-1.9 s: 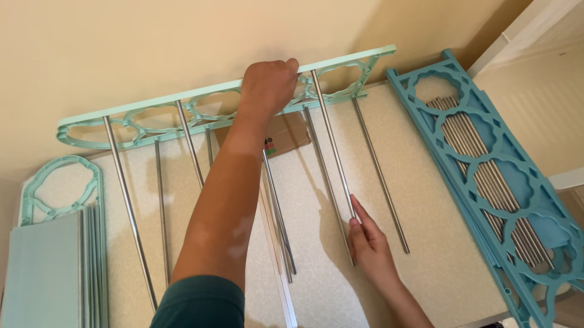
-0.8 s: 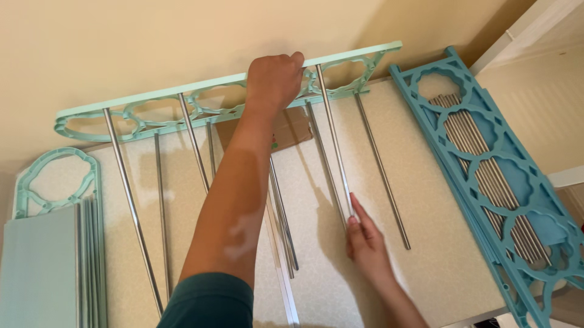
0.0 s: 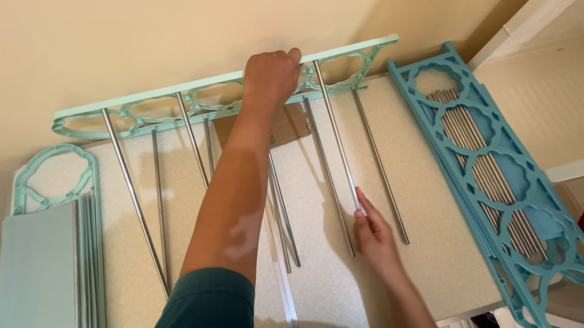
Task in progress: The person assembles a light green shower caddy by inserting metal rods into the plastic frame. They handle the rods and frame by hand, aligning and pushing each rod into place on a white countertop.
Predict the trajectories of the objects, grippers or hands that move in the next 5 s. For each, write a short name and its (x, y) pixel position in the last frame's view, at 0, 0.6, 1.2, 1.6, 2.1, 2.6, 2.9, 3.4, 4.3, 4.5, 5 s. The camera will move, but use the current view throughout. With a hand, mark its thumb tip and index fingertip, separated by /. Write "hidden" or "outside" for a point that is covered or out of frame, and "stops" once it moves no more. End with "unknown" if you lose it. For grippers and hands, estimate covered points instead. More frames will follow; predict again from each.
silver metal rod: (342, 153) (348, 152) (337, 154) (335, 156) (344, 152) (349, 152) (332, 156) (352, 148) (332, 157) (340, 156) (325, 157)
right hand: (355, 215)/(355, 190) (367, 213)/(364, 191) (354, 218)/(352, 200) (347, 224)/(348, 203) (365, 216)/(361, 198) (370, 209)/(364, 192) (342, 221)/(344, 200) (372, 207)/(368, 185) (339, 222)/(340, 199) (356, 216)/(354, 199) (327, 226)/(332, 201)

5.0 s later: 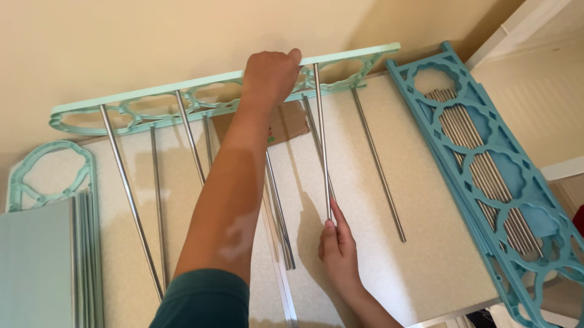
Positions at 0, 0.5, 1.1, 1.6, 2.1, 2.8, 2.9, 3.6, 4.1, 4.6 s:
silver metal rod: (324, 157) (341, 154) (324, 157) (338, 156) (333, 171) (330, 165) (334, 166) (280, 177) (138, 237) (9, 313)
left hand: (294, 67)/(287, 66) (294, 68)/(287, 68) (291, 67)/(284, 68) (291, 64)/(286, 66) (296, 62)/(286, 62) (295, 88)/(299, 46) (295, 96)/(296, 56) (270, 254)/(265, 230) outside/(128, 313) outside
right hand: (325, 225)/(330, 201) (355, 209)/(353, 188) (328, 225)/(331, 202) (351, 219)/(349, 203) (332, 241)/(330, 223) (330, 237)/(320, 225) (334, 238)/(324, 224) (272, 277)/(275, 243) (212, 315)/(201, 287) (210, 298)/(202, 280)

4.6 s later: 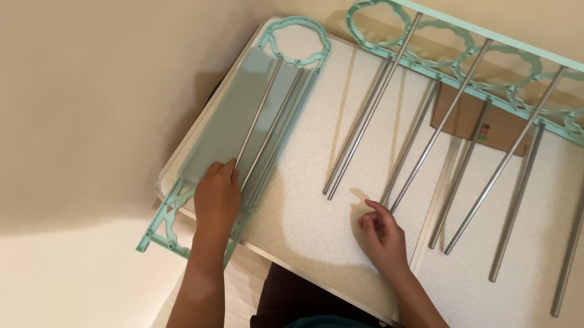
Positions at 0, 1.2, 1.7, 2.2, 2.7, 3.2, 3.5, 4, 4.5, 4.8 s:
light green plastic side frame with rods attached: (506, 73) (506, 73) (506, 73) (506, 73) (506, 73) (506, 73) (508, 84) (512, 93) (507, 89) (507, 92)
silver metal rod: (255, 121) (268, 130) (270, 135) stops
silver metal rod: (505, 160) (505, 160) (505, 160) (505, 160) (505, 160) (508, 165) (512, 169) (527, 187) (519, 183) (517, 185)
left hand: (234, 171)/(234, 161) (256, 163)/(253, 151) (256, 163)/(257, 153) (271, 174)/(266, 156) (353, 225)/(357, 208) (394, 227)/(393, 196) (400, 236)/(401, 205) (419, 247)/(429, 231) (468, 177)/(479, 169) (564, 105)/(571, 91)
right hand: (364, 220)/(366, 203) (359, 222)/(357, 210) (360, 223)/(356, 214) (363, 219)/(359, 209) (427, 240)/(436, 229) (463, 227)/(483, 215) (478, 231)/(481, 217) (501, 250)/(503, 237) (493, 244)/(488, 230) (493, 244)/(482, 227)

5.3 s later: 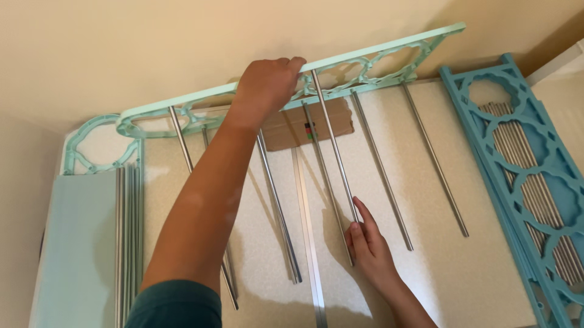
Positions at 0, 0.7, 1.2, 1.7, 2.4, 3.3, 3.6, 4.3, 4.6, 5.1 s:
silver metal rod: (338, 159) (341, 165) (340, 168) (333, 169) (333, 169) (347, 166) (337, 169) (349, 163) (328, 171) (355, 162)
left hand: (300, 77)/(298, 68) (294, 78)/(289, 79) stops
right hand: (353, 227)/(355, 203) (355, 230)/(355, 204) (352, 236)/(353, 210) (341, 236)/(343, 208) (342, 235)/(344, 210) (370, 229)/(367, 206) (350, 238)/(351, 212) (373, 231)/(368, 208) (334, 241)/(336, 215) (378, 228)/(376, 204)

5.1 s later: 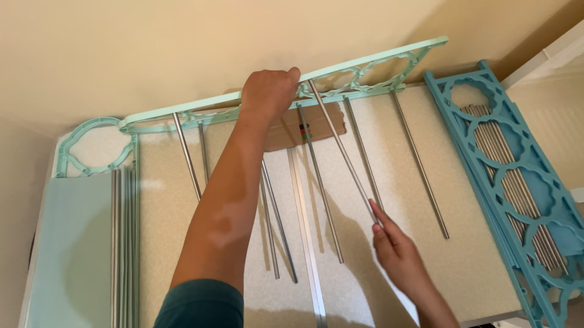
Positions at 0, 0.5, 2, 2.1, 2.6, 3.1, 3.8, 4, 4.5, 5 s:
silver metal rod: (349, 166) (335, 172) (343, 171) (333, 173) (350, 168) (331, 175) (330, 178) (336, 176) (329, 179) (339, 177)
right hand: (372, 229)/(370, 206) (351, 240)/(349, 212) (364, 236)/(359, 211) (349, 241)/(348, 214) (376, 229)/(369, 207) (343, 238)/(344, 216) (341, 241)/(340, 219) (354, 238)/(350, 221) (338, 241)/(338, 218) (355, 239)/(354, 218)

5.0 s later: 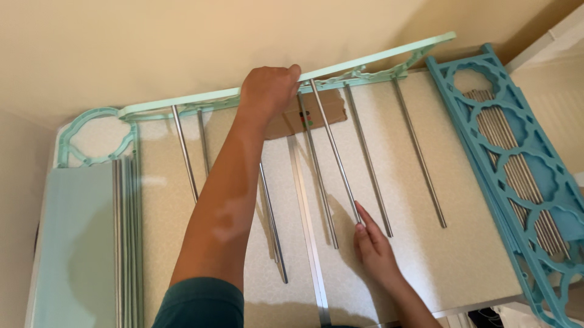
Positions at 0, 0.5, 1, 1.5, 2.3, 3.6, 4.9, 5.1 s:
silver metal rod: (340, 167) (335, 162) (327, 168) (331, 166) (322, 171) (330, 171) (339, 181) (333, 183)
left hand: (295, 83)/(287, 81) (305, 55)/(287, 77) (310, 48)/(289, 80) (312, 49)/(288, 82) (311, 52)/(289, 86) stops
right hand: (357, 229)/(355, 208) (352, 227)/(348, 203) (342, 234)/(337, 210) (350, 230)/(348, 209) (335, 241)/(335, 216) (347, 237)/(345, 215) (348, 260)/(347, 236) (343, 254)/(333, 237)

